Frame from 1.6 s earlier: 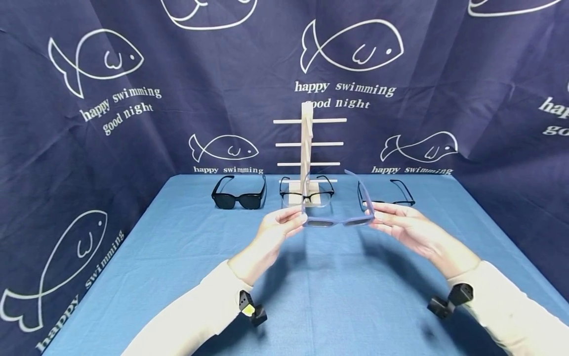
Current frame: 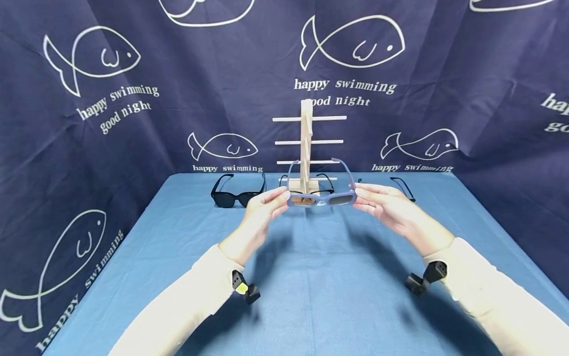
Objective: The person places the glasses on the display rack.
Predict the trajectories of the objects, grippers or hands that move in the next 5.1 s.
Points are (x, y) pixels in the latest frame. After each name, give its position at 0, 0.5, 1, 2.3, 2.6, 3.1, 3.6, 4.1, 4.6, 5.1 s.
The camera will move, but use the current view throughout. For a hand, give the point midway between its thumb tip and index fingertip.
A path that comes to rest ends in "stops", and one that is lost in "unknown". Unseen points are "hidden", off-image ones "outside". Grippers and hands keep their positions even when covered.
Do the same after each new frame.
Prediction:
blue-framed sunglasses: (322, 198) (318, 194) (315, 190) (309, 184) (308, 184) (308, 179) stops
left hand: (292, 192) (290, 188) (287, 183) (284, 178) stops
right hand: (359, 188) (358, 184) (351, 181) (344, 180) (344, 179) (342, 174) stops

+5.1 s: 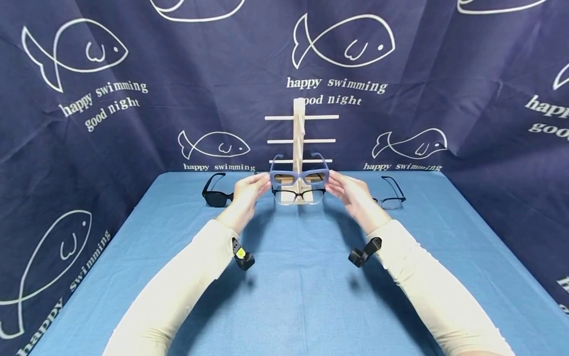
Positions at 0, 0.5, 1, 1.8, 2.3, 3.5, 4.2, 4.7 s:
left hand: (273, 176) (273, 178) (276, 183) (283, 190) (294, 194) (321, 195) (332, 195) (341, 194)
right hand: (335, 173) (336, 176) (338, 177) (344, 180) (346, 182) (363, 188) (384, 188) (398, 184)

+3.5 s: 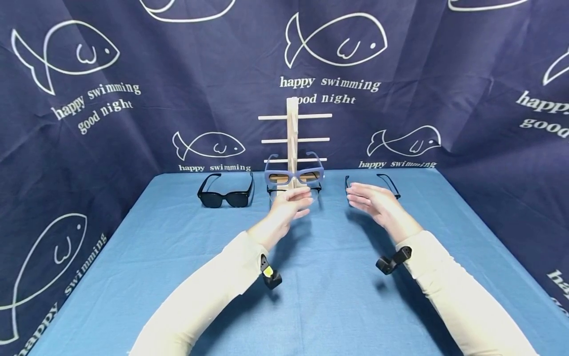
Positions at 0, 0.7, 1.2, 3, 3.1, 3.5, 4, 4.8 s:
left hand: (316, 194) (326, 193) (336, 193) (349, 200) (350, 199) (351, 197) (356, 197) (359, 200)
right hand: (357, 186) (378, 186) (391, 181) (410, 190) (409, 190) (407, 192) (403, 194) (402, 194)

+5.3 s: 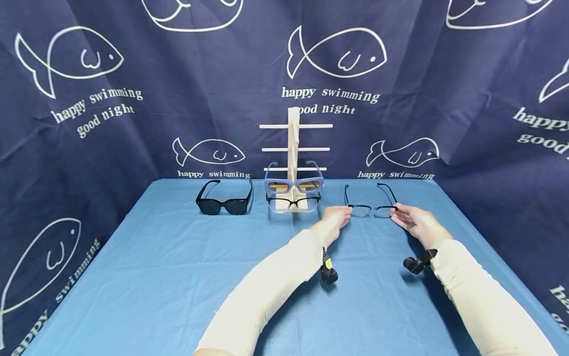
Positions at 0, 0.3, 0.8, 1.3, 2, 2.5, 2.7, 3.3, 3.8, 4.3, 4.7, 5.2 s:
thin black half-rim eyeglasses: (373, 209) (373, 208) (374, 208) (375, 208) (377, 211) (379, 214) (382, 214) (381, 207) (380, 203) (381, 200) (379, 200) (374, 198)
left hand: (357, 209) (358, 209) (357, 208) (359, 206) (358, 207) (363, 210) (364, 210) (361, 202) (358, 197) (358, 193) (355, 192) (350, 189)
right hand: (402, 205) (403, 205) (403, 204) (404, 204) (407, 206) (411, 209) (413, 209) (416, 203) (418, 202) (419, 199) (419, 200) (414, 197)

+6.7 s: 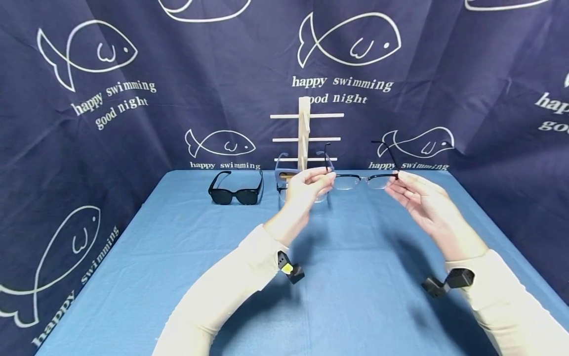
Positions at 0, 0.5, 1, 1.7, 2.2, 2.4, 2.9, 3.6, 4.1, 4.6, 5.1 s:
thin black half-rim eyeglasses: (365, 179) (353, 174) (344, 172) (333, 170) (323, 167) (319, 166) (314, 163) (312, 161) (310, 158) (307, 155) (305, 154)
left hand: (338, 173) (327, 168) (318, 165) (307, 163) (297, 160) (294, 159) (291, 158) (289, 155) (287, 152) (283, 150) (282, 149)
right hand: (404, 175) (392, 172) (382, 168) (370, 166) (360, 164) (357, 163) (353, 162) (350, 157) (347, 154) (341, 151) (339, 149)

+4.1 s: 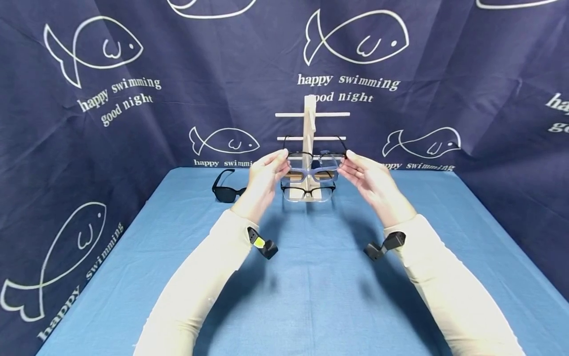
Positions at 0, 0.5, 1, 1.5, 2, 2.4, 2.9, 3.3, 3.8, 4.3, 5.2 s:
left hand: (292, 151) (288, 148) (287, 147) (287, 148) (287, 150) (284, 151) (278, 155) (269, 159) (258, 166) (254, 176) (243, 184)
right hand: (353, 154) (347, 150) (345, 148) (346, 150) (345, 148) (349, 150) (356, 155) (356, 160) (350, 164) (339, 170) (318, 180)

